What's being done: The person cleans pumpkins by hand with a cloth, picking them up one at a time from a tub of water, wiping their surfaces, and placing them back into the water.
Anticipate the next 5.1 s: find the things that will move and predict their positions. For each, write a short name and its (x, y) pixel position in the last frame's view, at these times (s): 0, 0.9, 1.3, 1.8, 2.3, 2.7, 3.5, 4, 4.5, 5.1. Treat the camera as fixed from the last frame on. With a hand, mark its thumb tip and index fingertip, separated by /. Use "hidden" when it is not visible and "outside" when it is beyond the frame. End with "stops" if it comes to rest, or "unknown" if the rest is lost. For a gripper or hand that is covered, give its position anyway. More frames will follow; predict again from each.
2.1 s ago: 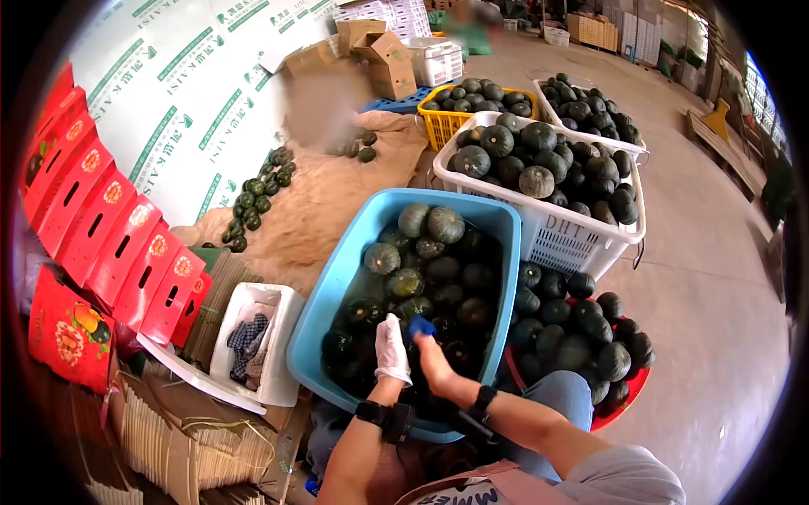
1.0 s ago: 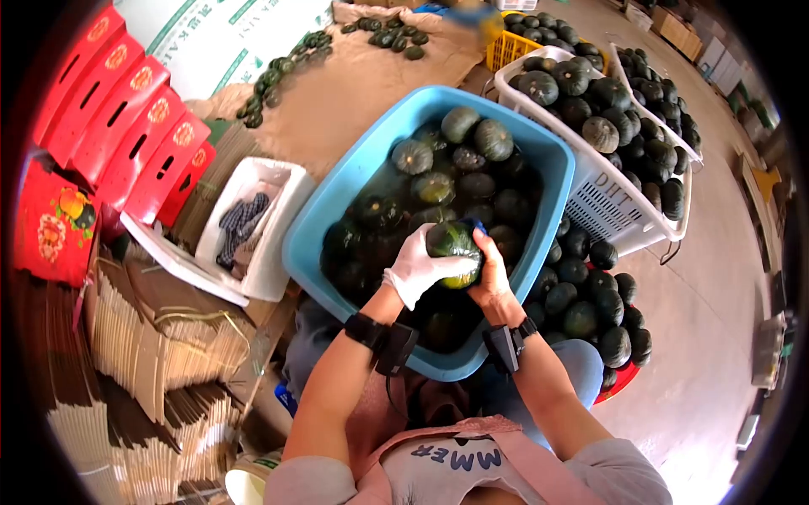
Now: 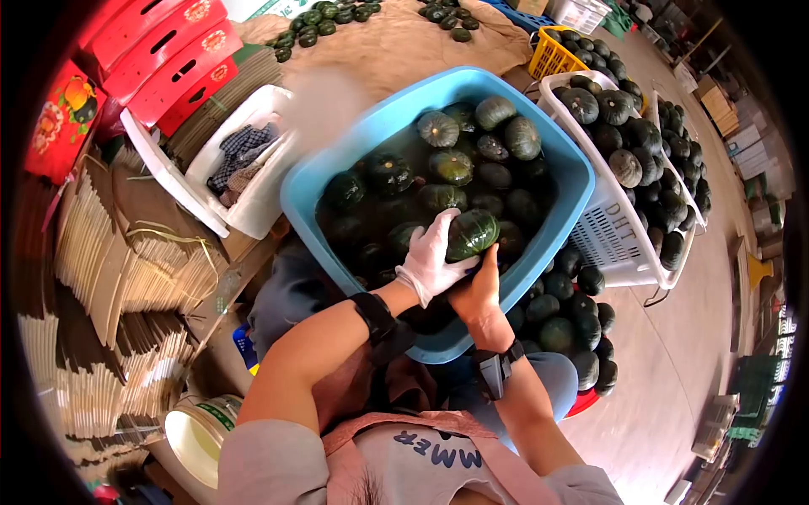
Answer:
blue cloth: (479, 226) (445, 219) (478, 220) (462, 221) (436, 215) (506, 234) (497, 225) (491, 227) (479, 244) (466, 262)
dark green pumpkin: hidden hidden (421, 176) (434, 243) (423, 230) (460, 229) (457, 237) (461, 247) (467, 245) (418, 156)
left hand: (473, 254)/(456, 209) (406, 176)/(409, 146) (439, 183)/(427, 161) (457, 225)/(443, 216) (416, 189)/(437, 202) (438, 191)/(449, 194) (471, 245)/(449, 200) (472, 264)/(466, 210) (473, 259)/(475, 232) (419, 148)/(422, 140)
right hand: (492, 239)/(460, 226) (430, 210)/(427, 219) (474, 195)/(454, 204) (464, 207)/(433, 217) (421, 222)/(431, 207) (506, 213)/(474, 204) (512, 218)/(471, 210) (478, 223)/(469, 216) (510, 203)/(463, 205) (471, 229)/(456, 240)

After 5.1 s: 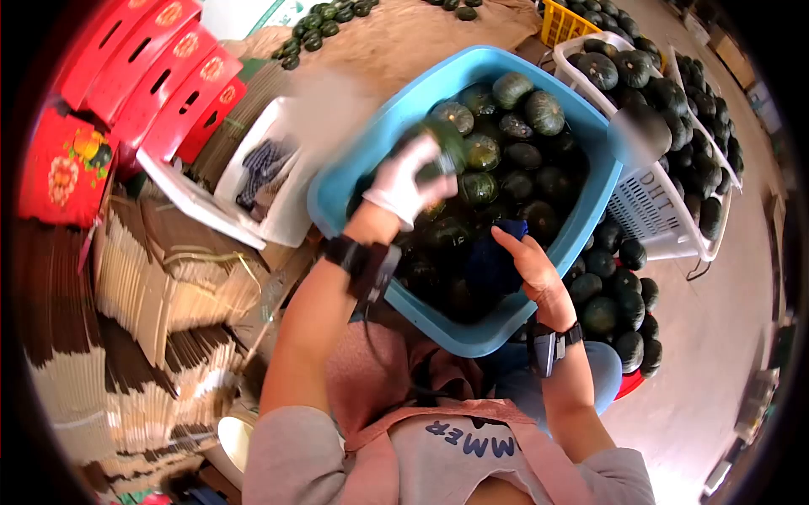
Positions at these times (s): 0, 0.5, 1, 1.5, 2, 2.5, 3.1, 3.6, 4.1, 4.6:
blue cloth: (497, 252) (490, 233) (482, 213) (493, 200) (494, 211) (494, 219) (503, 215) (502, 215) (515, 230) (522, 242)
green pumpkin with orange patch: hidden hidden (433, 197) (466, 202) (490, 239) (495, 249) (492, 248) (496, 254) (501, 261) (500, 262)
left hand: (432, 143)/(436, 133) (437, 213)/(428, 191) (446, 202)/(430, 184) (480, 229)/(450, 168) (489, 261)/(480, 183) (491, 265)/(493, 187) (496, 260)/(500, 208) (492, 261)/(498, 209) (493, 267)/(502, 230) (494, 275)/(497, 227)
right hand: (499, 218)/(485, 231) (489, 206)/(493, 208) (488, 185)/(469, 187) (500, 209)/(478, 196) (497, 203)/(480, 207) (499, 206)/(481, 215) (493, 231)/(486, 225) (480, 241)/(480, 232) (517, 224)/(501, 209) (516, 240)/(509, 218)

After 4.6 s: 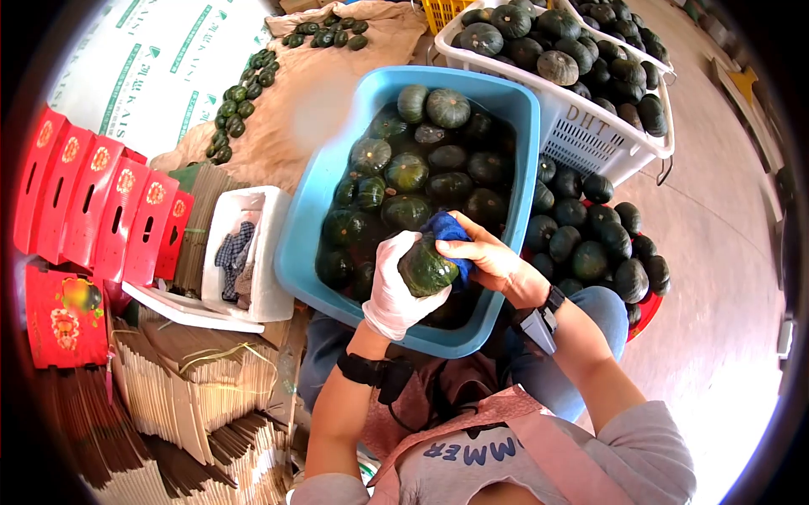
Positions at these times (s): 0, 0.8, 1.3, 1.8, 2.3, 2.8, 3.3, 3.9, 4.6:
blue cloth: (449, 237) (455, 261) (465, 236) (448, 304) (467, 209) (443, 204) (409, 197) (454, 236) (450, 222)
green pumpkin with orange patch: (427, 265) (433, 229) (428, 232) (410, 264) hidden hidden hidden hidden hidden
dark green pumpkin: hidden hidden hidden hidden hidden hidden (401, 213) (422, 226) (428, 245)
left hand: (441, 276)/(417, 235) (416, 231)/(396, 209) (423, 232)/(413, 216) (402, 250)/(401, 242) (398, 187)/(397, 197) (414, 216)/(397, 217) (423, 221)/(389, 194) (435, 223)/(390, 212) (429, 231)/(415, 219)
right hand: (438, 239)/(430, 221) (476, 208)/(430, 209) (470, 202)/(433, 207) (448, 252)/(434, 263) (449, 204)/(453, 207) (420, 212)/(421, 218) (410, 204)/(404, 197) (455, 196)/(417, 203) (438, 206)/(426, 217)

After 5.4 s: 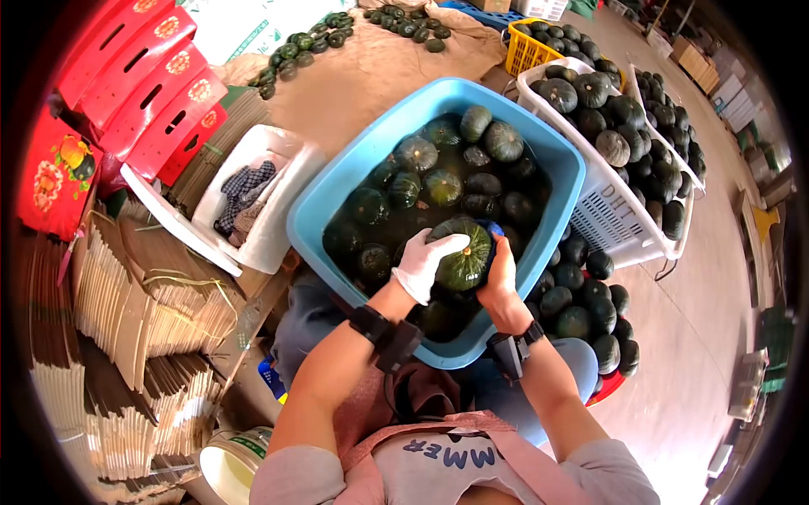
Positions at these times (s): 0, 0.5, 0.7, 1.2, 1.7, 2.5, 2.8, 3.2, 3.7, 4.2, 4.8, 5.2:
blue cloth: (492, 231) (487, 277) (487, 241) (459, 269) (486, 230) (484, 261) (488, 286) (468, 289) (459, 288) (450, 267) (443, 229) (492, 203)
dark green pumpkin: (460, 254) (484, 237) (453, 245) (443, 241) (460, 267) (452, 251) (473, 261) (443, 243) (410, 207) hidden hidden hidden
striped green pumpkin: hidden hidden hidden hidden hidden hidden hidden hidden hidden hidden (431, 267) (472, 231)
left hand: (461, 235)/(463, 229) (471, 232)/(446, 197) (455, 220)/(453, 209) (420, 213)/(452, 213) (465, 248)/(475, 226) (443, 225)/(456, 207) (477, 286)/(489, 229) (411, 212)/(447, 200) (376, 166)/(404, 178) (431, 267)/(411, 243) (445, 251)/(443, 234) (486, 241)/(459, 206)
right hand: (489, 227)/(467, 227) (522, 233)/(489, 220) (483, 248)/(473, 241) (439, 300)/(438, 277) (481, 225)/(462, 228) (478, 276)/(479, 257) (480, 271)/(481, 262) (480, 295)/(477, 287) (454, 319)/(452, 311) (455, 253)/(455, 251) (443, 253)/(441, 239) (506, 211)/(470, 206)

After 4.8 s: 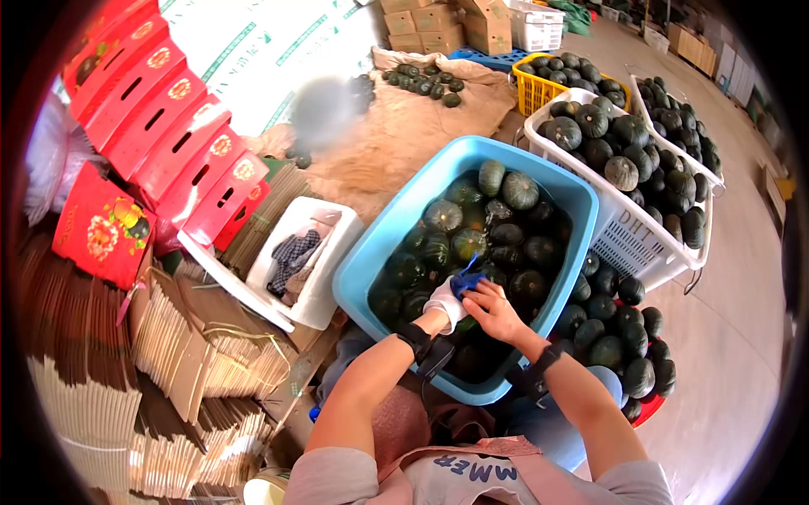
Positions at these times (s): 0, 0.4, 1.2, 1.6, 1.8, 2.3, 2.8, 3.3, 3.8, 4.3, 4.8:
blue cloth: (465, 282) (503, 254) hidden hidden hidden hidden (511, 275) (510, 290) (515, 284) (473, 342) (483, 301)
striped green pumpkin: (463, 316) (486, 281) (499, 286) (500, 280) (503, 278) (504, 290) (481, 267) (488, 277) (485, 292) (435, 261) hidden
left hand: (474, 301)/(471, 285) (497, 289)/(473, 261) (501, 297)/(486, 259) (500, 289)/(492, 261) (501, 293)/(497, 263) (500, 302)/(499, 265) (498, 286)/(462, 256) (489, 277)/(469, 269) (493, 294)/(470, 275) (412, 245)/(426, 241) (437, 310)/(418, 291)
right hand: (466, 303)/(464, 291) (516, 259)/(484, 259) (535, 261)/(500, 261) (535, 251)/(518, 256) (538, 251)/(522, 252) (537, 256)/(507, 263) (528, 262)/(505, 251) (513, 274)/(503, 264) (515, 276)/(487, 273) (470, 325)/(461, 324) (480, 293)/(480, 291)

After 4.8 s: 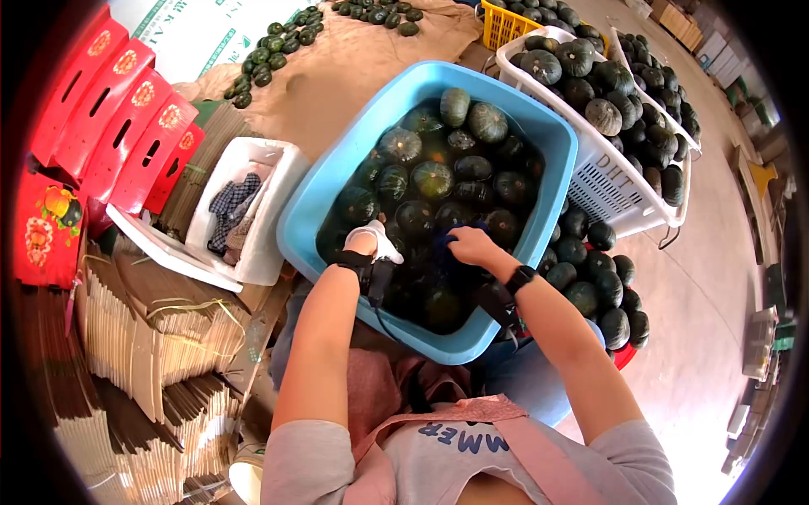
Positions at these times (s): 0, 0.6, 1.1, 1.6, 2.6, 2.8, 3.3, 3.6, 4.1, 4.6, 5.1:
blue cloth: (451, 244) (433, 235) (426, 212) (435, 232) (480, 228) (495, 227) (457, 304) (463, 277) (463, 228) (451, 233) (433, 240)
small green pumpkin: hidden (409, 258) hidden hidden (472, 248) (476, 245) (465, 263) (416, 253) hidden hidden hidden
dark green pumpkin: hidden hidden hidden hidden hidden hidden hidden hidden hidden (411, 243) (426, 262)
left hand: (399, 255)/(375, 234) (407, 250)/(412, 246) (400, 200)/(419, 210) (402, 200)/(432, 211) (493, 261)/(482, 216) (467, 243)/(450, 203) (473, 279)/(463, 232) (430, 249)/(419, 235) (419, 206)/(397, 214) (421, 217)/(401, 214) (400, 206)/(439, 221)
right hand: (447, 234)/(446, 232) (439, 205)/(430, 222) (422, 243)/(414, 231) (424, 264)/(417, 249) (491, 216)/(466, 227) (510, 222)/(481, 222) (477, 243)/(452, 251) (469, 235)/(456, 242) (440, 222)/(445, 226) (425, 194)/(421, 213) (429, 268)/(418, 248)

